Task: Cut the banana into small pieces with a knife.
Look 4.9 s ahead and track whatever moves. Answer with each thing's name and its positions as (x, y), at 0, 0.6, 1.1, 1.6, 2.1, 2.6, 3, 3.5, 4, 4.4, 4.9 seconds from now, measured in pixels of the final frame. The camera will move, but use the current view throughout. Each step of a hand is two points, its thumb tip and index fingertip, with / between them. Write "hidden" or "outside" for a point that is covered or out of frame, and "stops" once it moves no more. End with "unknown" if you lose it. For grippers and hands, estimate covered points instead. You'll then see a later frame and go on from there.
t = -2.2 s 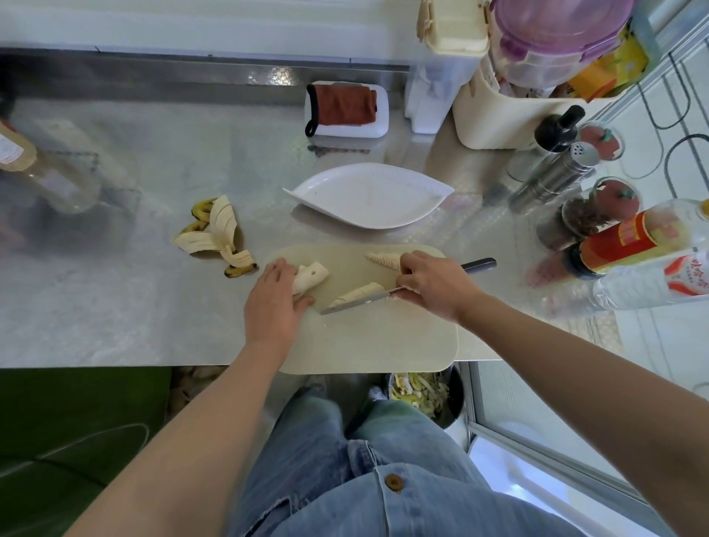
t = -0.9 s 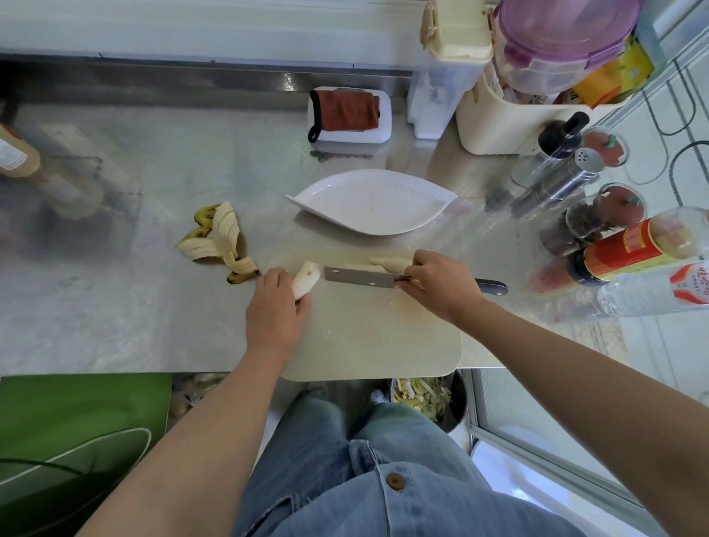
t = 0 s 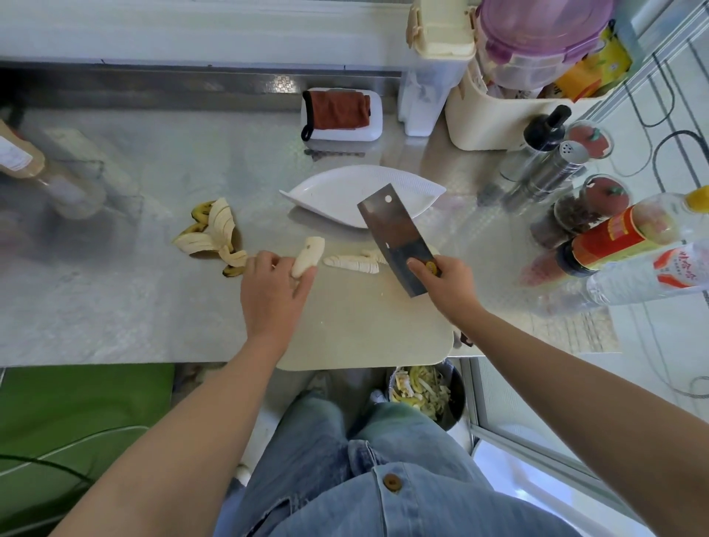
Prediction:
steel cleaver with black handle: (405, 255) (424, 298) (404, 314) (409, 310) (408, 309) (405, 312) (405, 306) (402, 309) (401, 306) (401, 313) (400, 306)
peeled banana piece: (308, 257) (367, 314) (373, 317) (384, 320) stops
left hand: (310, 266)/(293, 266) (359, 329)/(364, 306) (366, 328)/(364, 312) (375, 331)/(375, 316) stops
right hand: (411, 262)/(431, 284) (432, 305)/(450, 325) (416, 321)/(423, 323) (425, 322)/(434, 330) (424, 320)/(434, 328) (423, 325)/(427, 329) (423, 320)/(428, 325) (422, 322)/(427, 326) (419, 319)/(428, 328) (418, 324)/(423, 330) (418, 321)/(422, 325)

